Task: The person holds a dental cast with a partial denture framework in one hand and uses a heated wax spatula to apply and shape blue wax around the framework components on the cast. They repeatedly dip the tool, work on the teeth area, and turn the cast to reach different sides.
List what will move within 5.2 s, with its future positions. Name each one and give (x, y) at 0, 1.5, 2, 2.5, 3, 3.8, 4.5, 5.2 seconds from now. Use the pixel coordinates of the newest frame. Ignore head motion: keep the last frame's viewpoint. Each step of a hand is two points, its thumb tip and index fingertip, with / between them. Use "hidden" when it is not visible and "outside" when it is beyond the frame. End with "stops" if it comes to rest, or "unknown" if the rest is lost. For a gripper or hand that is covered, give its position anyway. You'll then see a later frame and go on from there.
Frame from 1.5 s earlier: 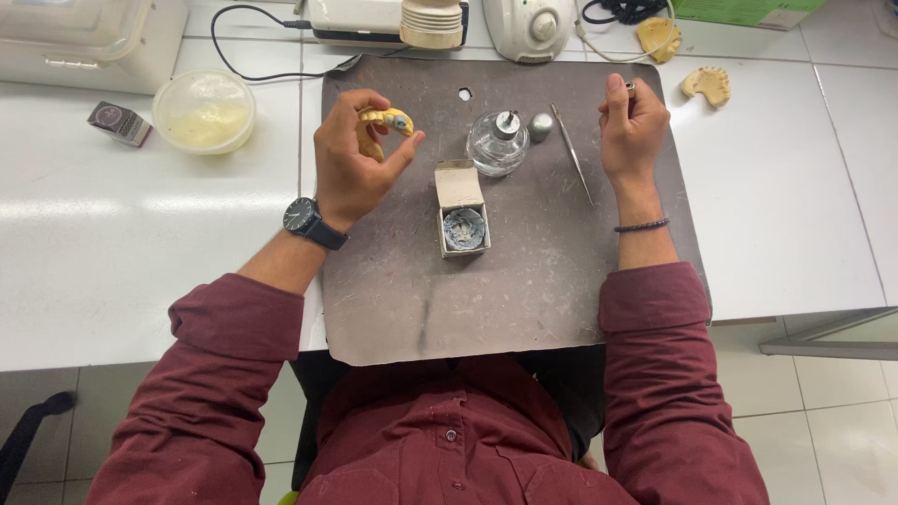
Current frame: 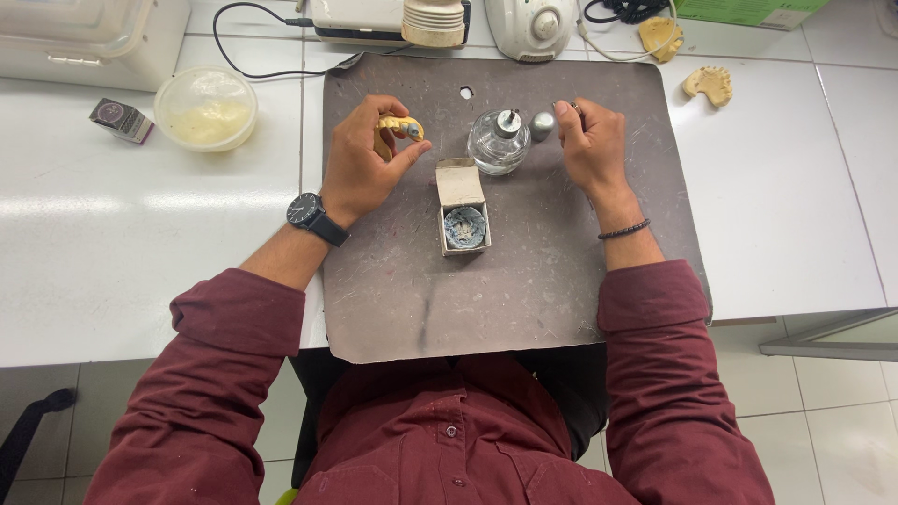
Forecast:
yellow dental cast with blue wax: (397, 129) (405, 128) (468, 60) hidden hidden (384, 102) (404, 130) (403, 171)
red lighter: (577, 109) (536, 125) (536, 131) (534, 131) (532, 133) (547, 186) stops
metal wax spatula: (555, 109) (555, 109) (555, 109) (555, 109) (555, 109) (555, 109) (573, 155) (573, 156)
left hand: (448, 133)/(417, 92) (451, 137)/(428, 96) (506, 18)/outside (548, 32)/(569, 9) (541, 12)/(570, 4) (358, 53)/(414, 52) (437, 118)/(434, 106) (422, 188)/(426, 166)
right hand: (550, 82)/(560, 125) (517, 119)/(534, 148) (505, 122)/(526, 134) (510, 128)/(527, 142) (502, 134)/(520, 140) (565, 110)/(569, 107) (547, 120)/(560, 110) (553, 111)/(566, 116)

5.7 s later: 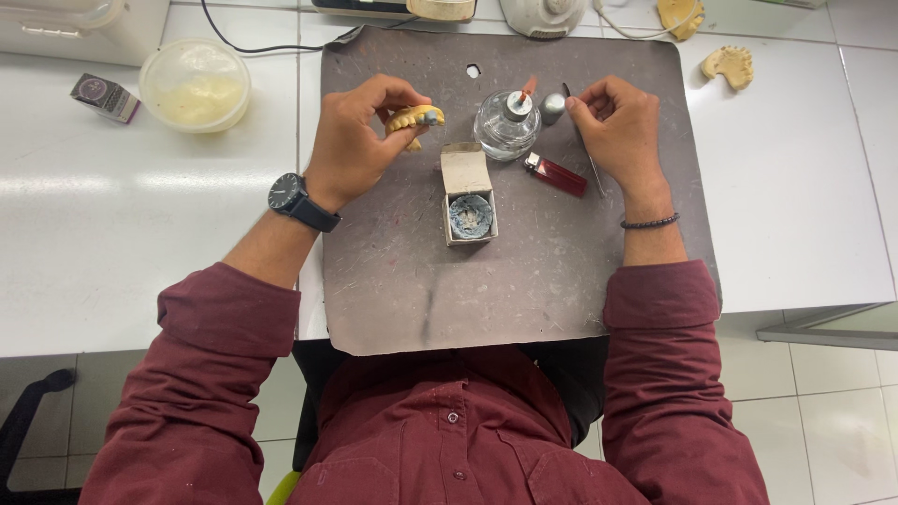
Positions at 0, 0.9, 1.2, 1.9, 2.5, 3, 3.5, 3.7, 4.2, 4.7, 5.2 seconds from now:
yellow dental cast with blue wax: (413, 121) (416, 136) (419, 114) (430, 122) (420, 113) (409, 113) (417, 114) (418, 116) (419, 112) (467, 68) (433, 110)
metal wax spatula: (585, 142) (604, 92) (635, 69) (629, 80) (695, 64) (645, 82) (609, 74) (584, 98) (550, 102) (723, 88) (558, 133)
silver metal burner cap: (553, 107) (553, 107) (553, 107) (553, 107) (553, 107) (553, 107) (572, 72) (541, 77) (521, 100) stops
left hand: (435, 114)/(431, 89) (438, 132)/(441, 107) (441, 111)/(437, 83) (451, 121)/(449, 89) (431, 110)/(436, 81) (417, 108)/(422, 85) (423, 113)/(428, 89) (425, 117)/(431, 92) (426, 113)/(432, 88) (479, 87)/(487, 36) (445, 116)/(444, 100)
right hand: (563, 88)/(574, 93) (599, 93)/(591, 71) (622, 35)/(618, 42) (623, 51)/(605, 58) (699, 14)/(681, 43) (621, 45)/(609, 43) (566, 65)/(578, 40) (536, 86)/(556, 59) (518, 119)/(527, 94) (742, 38)/(660, 19) (509, 96)/(494, 99)

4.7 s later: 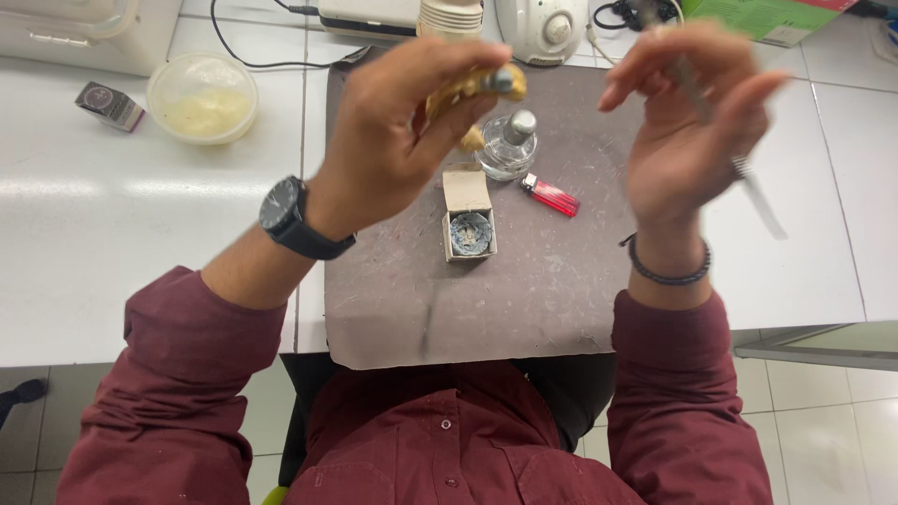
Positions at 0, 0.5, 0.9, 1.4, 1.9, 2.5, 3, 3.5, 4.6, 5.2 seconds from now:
yellow dental cast with blue wax: (471, 93) (433, 128) (434, 134) (440, 143) (437, 148) (447, 151) (446, 153) (447, 153) (451, 152) (447, 158)
metal wax spatula: (711, 123) (554, 155) (527, 175) (533, 182) (537, 195) (527, 216) stops
left hand: (482, 110)/(492, 64) (444, 134)/(444, 119) (459, 144)/(443, 120) (470, 153)/(454, 129) (467, 161)/(449, 135) (465, 158)/(456, 128) (464, 159)/(456, 131) (463, 160)/(455, 132) (452, 158)/(456, 133) (470, 165)/(458, 139)
right hand: (730, 81)/(653, 58) (508, 119)/(493, 121) (479, 149)/(482, 132) (483, 147)/(488, 136) (477, 160)/(487, 151) (473, 166)/(487, 171) stops

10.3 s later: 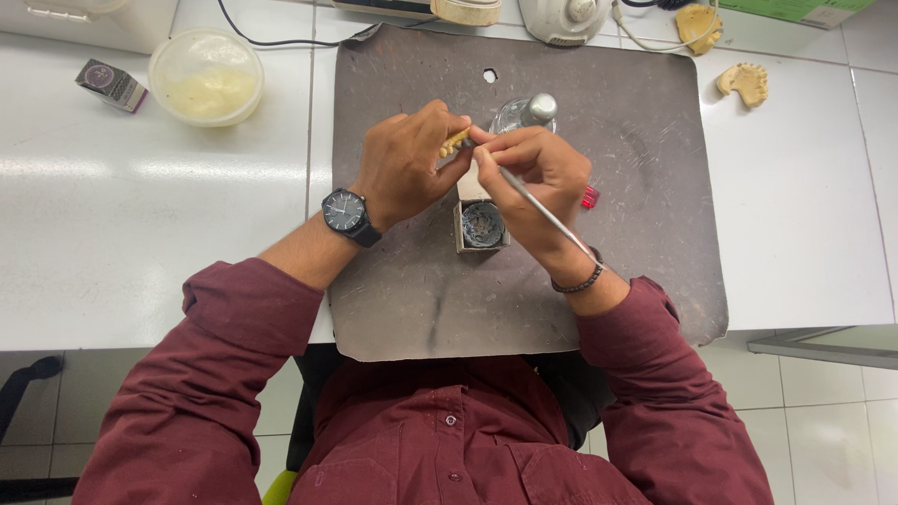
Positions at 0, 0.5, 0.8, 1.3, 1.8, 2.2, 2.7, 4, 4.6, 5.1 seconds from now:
metal wax spatula: (540, 206) (598, 167) (611, 164) (555, 168) (554, 184) (543, 195) (541, 194) (531, 205) (530, 204) (586, 181)
left hand: (481, 148)/(468, 120) (478, 150)/(456, 127) (476, 155)/(455, 131) (478, 153)/(459, 134) stops
right hand: (481, 150)/(496, 160) (537, 110)/(546, 117) (569, 105)/(520, 115) (500, 140)/(495, 129) (482, 149)/(492, 142) (476, 153)/(489, 151) (475, 154)/(487, 150) (470, 157)/(485, 156) (472, 159)/(486, 156) (525, 119)/(540, 126)

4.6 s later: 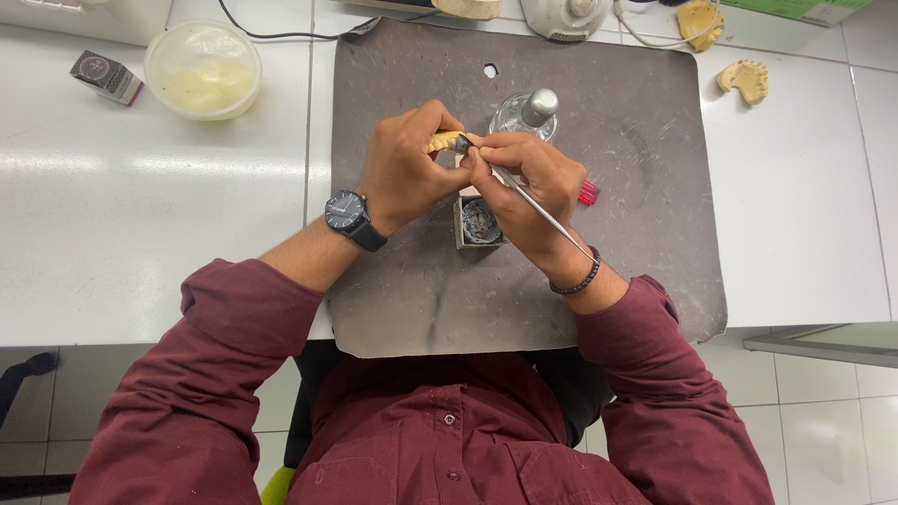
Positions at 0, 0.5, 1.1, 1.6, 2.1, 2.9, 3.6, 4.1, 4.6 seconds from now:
metal wax spatula: (530, 201) (587, 177) (594, 192) (616, 177) (554, 180) (541, 201) stops
left hand: (479, 151)/(452, 138) (479, 161)/(457, 136) (478, 152)/(458, 131) (481, 150)/(472, 127) (477, 144)/(462, 127) (481, 152)/(464, 137) stops
right hand: (472, 155)/(487, 152) (526, 115)/(541, 121) (546, 136)/(513, 118) (590, 127)/(526, 136) (492, 136)/(490, 123) (476, 149)/(487, 150) stops

